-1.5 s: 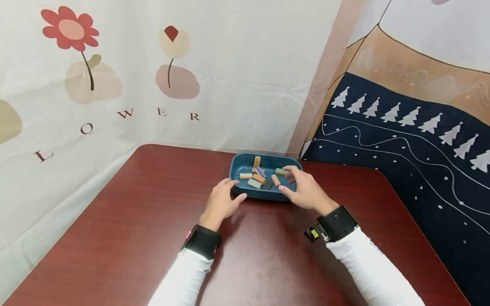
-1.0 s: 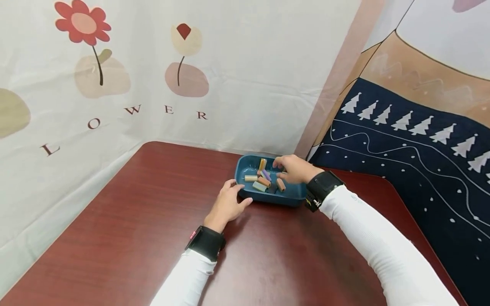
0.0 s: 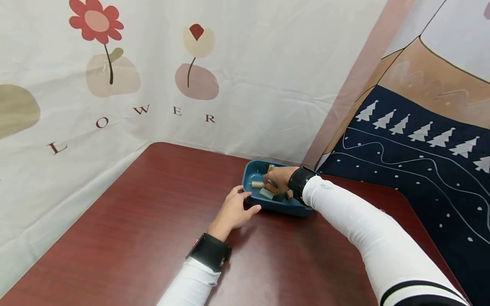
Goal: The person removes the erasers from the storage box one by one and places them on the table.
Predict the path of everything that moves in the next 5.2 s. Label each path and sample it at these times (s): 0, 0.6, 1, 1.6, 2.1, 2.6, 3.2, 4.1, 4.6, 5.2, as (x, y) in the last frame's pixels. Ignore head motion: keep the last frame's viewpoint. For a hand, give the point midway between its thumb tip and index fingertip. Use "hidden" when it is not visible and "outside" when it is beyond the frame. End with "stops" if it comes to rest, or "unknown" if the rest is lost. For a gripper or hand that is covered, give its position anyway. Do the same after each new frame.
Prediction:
orange and green eraser: (271, 189) (269, 186) (271, 183) (284, 184) (271, 207) (261, 221) (257, 225) (255, 231) stops
right hand: (272, 192) (269, 189) (272, 184) (283, 185) (274, 209) (264, 223) (260, 229) (265, 219) (269, 206) (289, 183)

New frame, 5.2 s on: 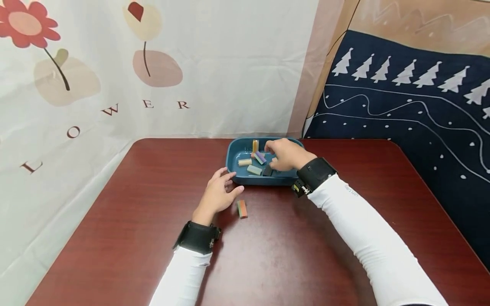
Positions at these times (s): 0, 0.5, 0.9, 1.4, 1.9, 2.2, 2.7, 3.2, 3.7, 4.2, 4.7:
pink and pale green eraser: (274, 162) (274, 162) (274, 162) (274, 162) (278, 167) (278, 167) (277, 163) (276, 160) (274, 158) (272, 165) (264, 183)
right hand: (269, 158) (274, 159) (279, 156) (278, 161) (281, 170) (281, 170) (280, 166) (275, 159) (278, 157) (274, 166) (264, 185)

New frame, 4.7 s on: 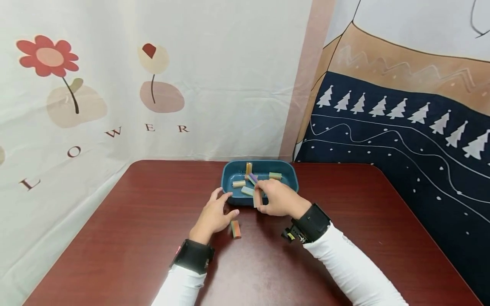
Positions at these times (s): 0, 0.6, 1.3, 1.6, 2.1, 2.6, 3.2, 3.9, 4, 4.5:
pink and pale green eraser: (257, 198) (255, 219) (255, 225) stops
right hand: (257, 200) (256, 219) (257, 227) (258, 227) (257, 225) (257, 209) (265, 173) (271, 175) stops

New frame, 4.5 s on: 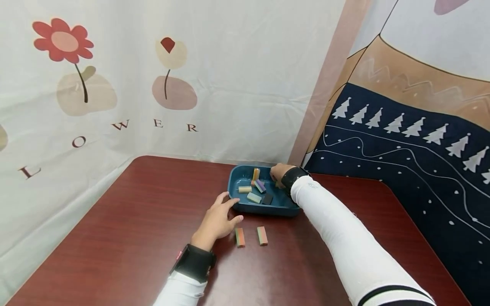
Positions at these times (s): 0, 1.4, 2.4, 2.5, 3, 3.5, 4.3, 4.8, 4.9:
yellow and green eraser: (279, 184) (274, 185) (277, 194) (278, 197) (280, 217) (279, 228) (276, 235) stops
right hand: (279, 186) (274, 184) (275, 193) (276, 195) (277, 212) (275, 223) (272, 230) stops

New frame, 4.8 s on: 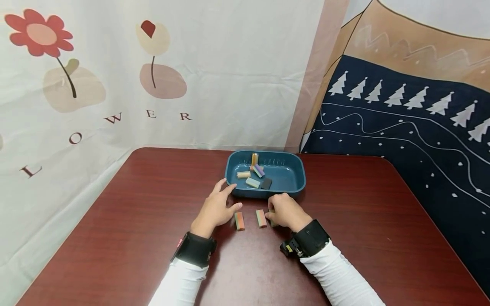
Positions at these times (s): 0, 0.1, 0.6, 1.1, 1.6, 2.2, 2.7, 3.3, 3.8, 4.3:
right hand: (269, 216) (269, 216) (268, 212) (267, 182) (259, 169) (259, 174) (258, 175) (256, 173) (258, 166) (264, 172)

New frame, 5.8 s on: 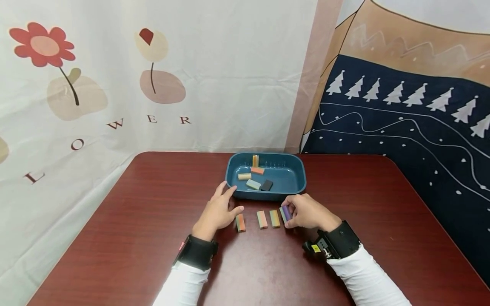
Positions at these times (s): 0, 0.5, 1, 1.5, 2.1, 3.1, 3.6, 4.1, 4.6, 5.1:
right hand: (286, 217) (288, 214) (289, 217) (290, 216) (286, 195) (265, 165) (261, 172) stops

